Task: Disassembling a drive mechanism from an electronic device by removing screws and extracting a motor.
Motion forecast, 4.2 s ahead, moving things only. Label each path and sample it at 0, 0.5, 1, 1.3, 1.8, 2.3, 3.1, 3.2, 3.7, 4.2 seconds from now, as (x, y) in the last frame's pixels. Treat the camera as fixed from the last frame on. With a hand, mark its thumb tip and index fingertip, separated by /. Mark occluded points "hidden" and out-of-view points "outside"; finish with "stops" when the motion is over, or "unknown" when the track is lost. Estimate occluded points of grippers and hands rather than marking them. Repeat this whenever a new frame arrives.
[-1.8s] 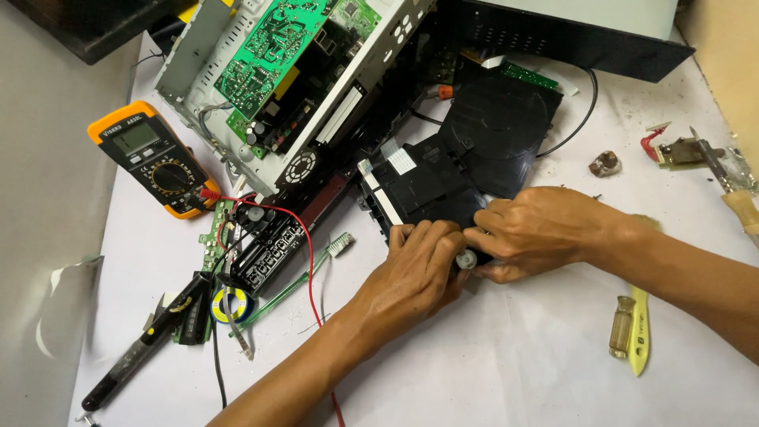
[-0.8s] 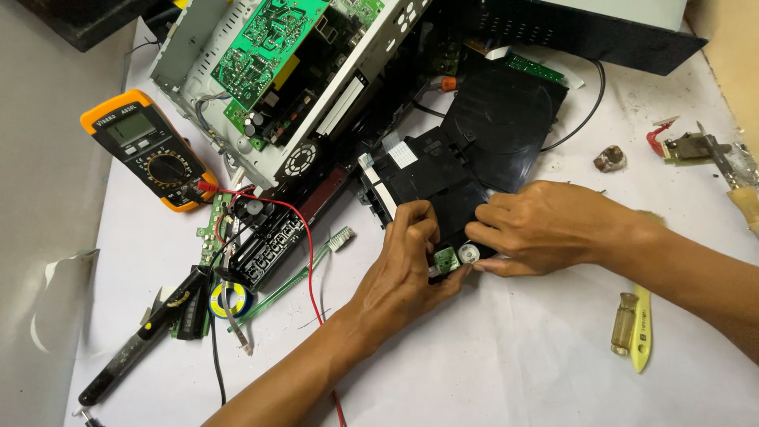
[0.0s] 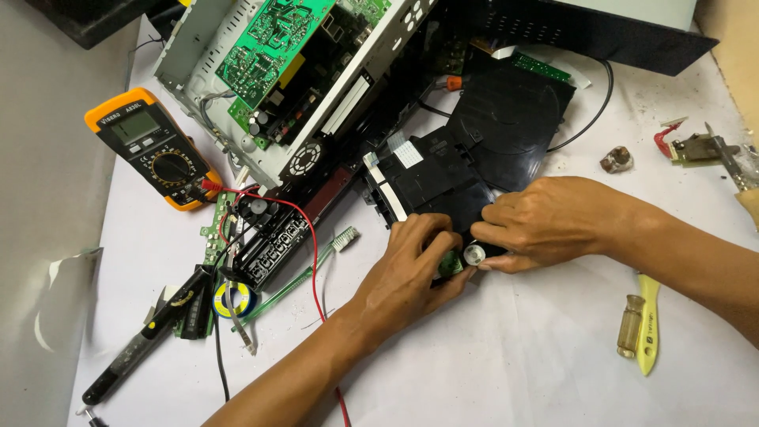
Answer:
small green and tan circuit board: (449, 264) (443, 266) hidden hidden hidden hidden (450, 263) (449, 264) (454, 264) (434, 268)
left hand: (467, 271)/(461, 246) (473, 276)/(450, 243) (467, 274)/(447, 251) (461, 277)/(449, 256) (472, 275)/(451, 251) (472, 275)/(453, 247) (443, 304)/(428, 258) (441, 302)/(424, 262) (449, 284)/(437, 271) (426, 282)/(425, 276)
right hand: (486, 268)/(504, 235) (483, 273)/(480, 227) (490, 254)/(467, 241) (486, 254)/(474, 243) (502, 258)/(470, 233) (517, 248)/(470, 229) (518, 249)/(470, 238) (520, 251)/(469, 236) (503, 259)/(473, 249) (490, 266)/(469, 246)

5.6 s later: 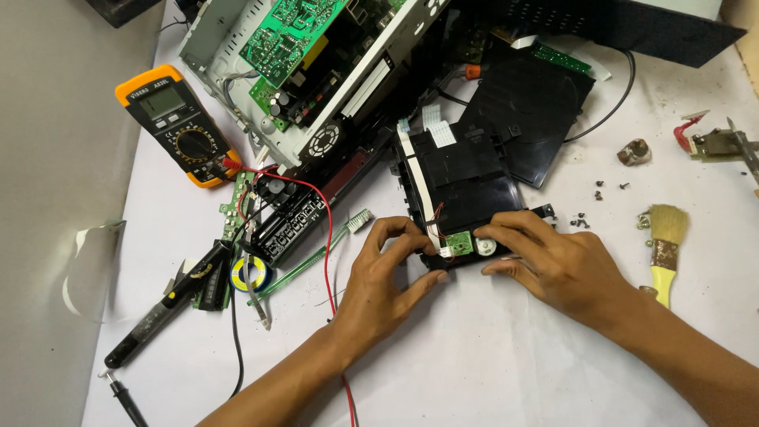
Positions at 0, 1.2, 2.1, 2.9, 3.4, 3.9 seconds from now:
small round silver motor: (485, 247) (486, 247) (486, 247) (487, 246) (491, 254) (461, 300)
small green and tan circuit board: (459, 243) (446, 228) (446, 227) (448, 228) (448, 229) (454, 241)
left hand: (445, 273)/(433, 253) (440, 240)/(429, 244) (439, 239)/(429, 243) (440, 239)/(429, 244) (441, 240)/(429, 244) (447, 252)/(431, 247)
right hand: (488, 262)/(485, 228) (486, 256)/(482, 231) (488, 256)/(482, 231) (486, 256)/(485, 233) (488, 261)/(488, 237) (455, 309)/(468, 283)

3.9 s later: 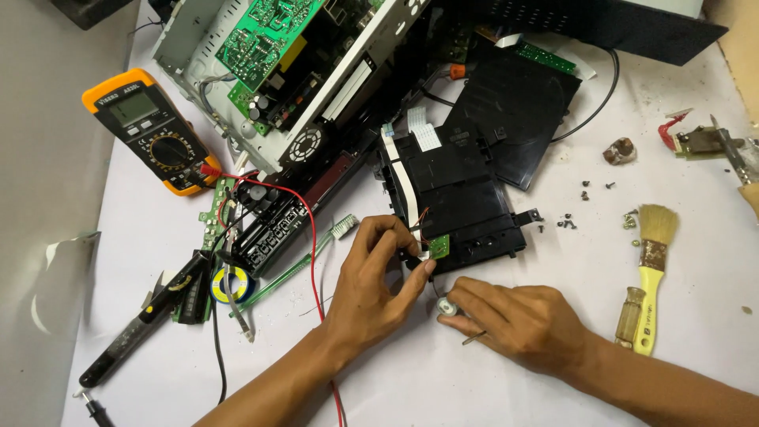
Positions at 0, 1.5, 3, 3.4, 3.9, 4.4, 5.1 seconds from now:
small round silver motor: (447, 307) (454, 304) (412, 279) (407, 277) (405, 277) (417, 282) (418, 283)
thin red and silver screwdriver: (472, 338) (499, 335) hidden (574, 236) hidden hidden hidden
left hand: (431, 260)/(415, 255) (464, 323)/(458, 284) (416, 288)/(416, 269) (408, 285)/(413, 268) (406, 282)/(412, 266) (414, 288)/(421, 267) (408, 287)/(437, 272)
right hand: (441, 316)/(454, 290) (454, 320)/(478, 295) (518, 218)/(524, 196) (522, 228)/(527, 214) (520, 246)/(533, 223) (522, 243)/(533, 223) (519, 235)/(527, 217)

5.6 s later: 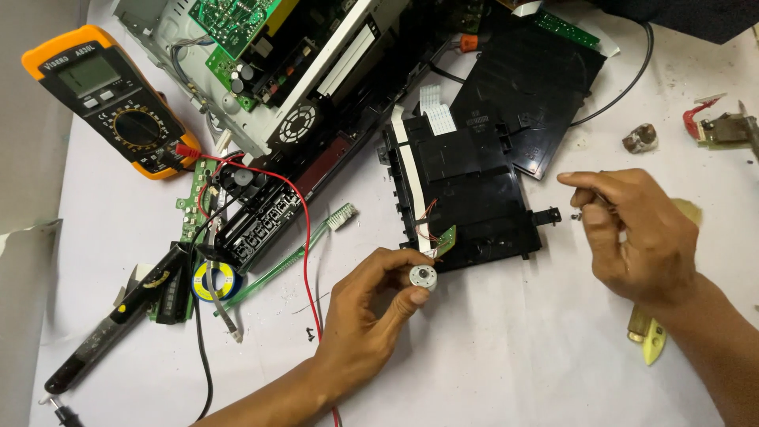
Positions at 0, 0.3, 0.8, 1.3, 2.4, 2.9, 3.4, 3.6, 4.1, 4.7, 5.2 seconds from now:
small round silver motor: (423, 276) (407, 264) (349, 225) (359, 223) (379, 233) (382, 233) (382, 233) (383, 233) (383, 233) (392, 241) (394, 253)
small green and tan circuit board: (446, 241) (446, 241) (412, 217) (423, 227) (445, 240) (445, 240) (445, 240) (445, 240) (445, 240) (445, 240) (448, 246)
thin red and silver screwdriver: (596, 204) (540, 223) (567, 200) (557, 242) (503, 256) (509, 245) (516, 234) (517, 231) (534, 222) (522, 241) (598, 210)
left hand: (423, 287)/(431, 265) (415, 274)/(410, 252) (348, 237)/(351, 218) (362, 235)/(363, 207) (393, 254)/(386, 218) (394, 255)/(386, 216) (395, 256)/(393, 219) (395, 255)/(393, 219) (396, 255)/(393, 219) (405, 266)/(408, 224) (412, 283)/(425, 237)
right hand: (573, 208)/(563, 186) (562, 222)/(546, 211) (563, 212)/(560, 192) (560, 245)/(577, 228) (493, 266)/(509, 250) (480, 269)/(479, 272) (497, 245)/(513, 232) (509, 238)/(521, 229) (524, 226)/(536, 218) (509, 251)/(520, 235) (583, 209)/(587, 200)

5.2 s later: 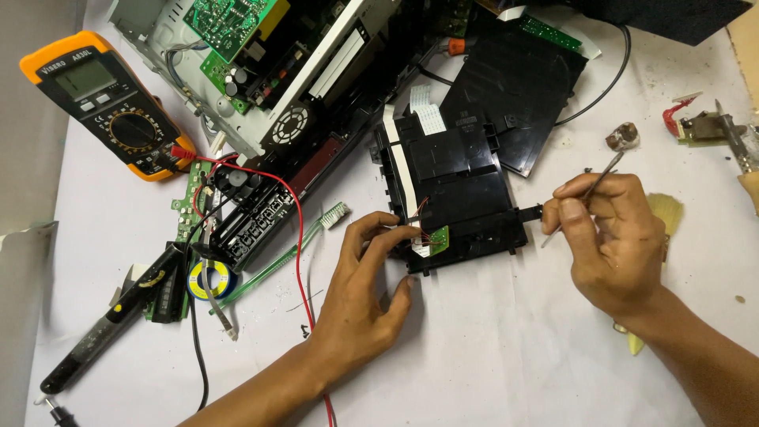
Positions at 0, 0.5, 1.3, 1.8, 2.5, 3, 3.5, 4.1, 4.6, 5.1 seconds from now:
black plastic disc drive mechanism: (448, 186) (449, 186) (461, 190) (458, 182) (467, 173) (470, 180) (408, 239) (427, 196) (427, 206) (424, 209)
small round silver motor: (385, 249) (387, 261) hidden hidden hidden (384, 271) hidden hidden hidden hidden
small green and tan circuit board: (438, 241) (425, 234) (395, 222) (402, 243) (397, 263) (398, 269) (412, 321) (413, 316) (415, 319) (426, 317)
thin red and silver screwdriver: (580, 204) (567, 213) (586, 218) (585, 217) (580, 260) (576, 296) (548, 385) (580, 276) (574, 255) (561, 239)
left hand: (403, 278)/(415, 233) (418, 272)/(411, 226) (399, 272)/(377, 219) (408, 281)/(385, 232) (405, 281)/(386, 242) (398, 287)/(389, 226) (376, 273)/(362, 230) (388, 238)/(363, 243) (392, 244)/(367, 240) (404, 264)/(374, 249)
right hand: (566, 203)/(570, 195) (529, 232)/(524, 204) (549, 225)/(547, 203) (548, 228)/(548, 202) (550, 239)/(567, 221) (551, 258)/(567, 245) (533, 312)/(524, 310) (532, 269)/(553, 199) (535, 249)/(545, 181) (535, 238)/(532, 178)

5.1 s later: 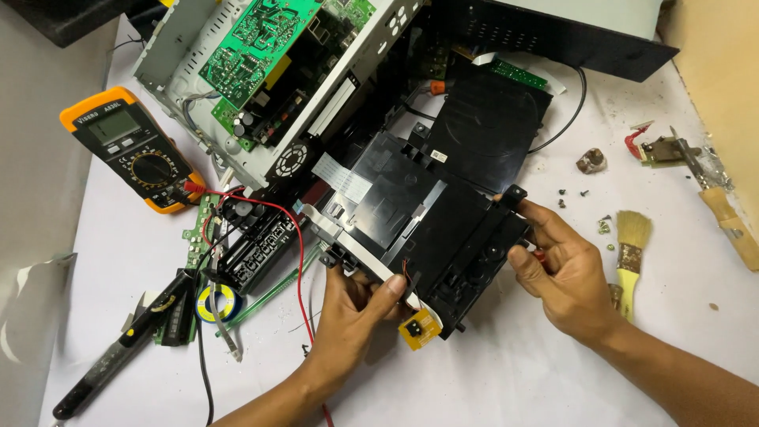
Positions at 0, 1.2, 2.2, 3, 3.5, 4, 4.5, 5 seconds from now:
black plastic disc drive mechanism: (415, 231) (415, 230) (417, 217) (429, 224) (436, 223) (432, 222) stops
small green and tan circuit board: (419, 329) (452, 306) (437, 289) (422, 283) (429, 283) stops
thin red and silver screwdriver: (537, 253) (524, 218) (523, 226) (541, 260) (549, 259) (532, 268) stops
left hand: (397, 280)/(370, 269) (391, 285)/(362, 232) (384, 261)/(363, 270) (374, 256)/(356, 205) (439, 293)/(433, 266) (438, 295)/(430, 245) (439, 291)/(429, 247) (441, 290)/(430, 247)
right hand: (513, 252)/(508, 199) (513, 231)/(495, 200) (497, 231)/(487, 197) (506, 278)/(509, 254) (541, 265)/(520, 268) (515, 279)/(509, 266) (509, 278)/(506, 272) (508, 274)/(500, 273)

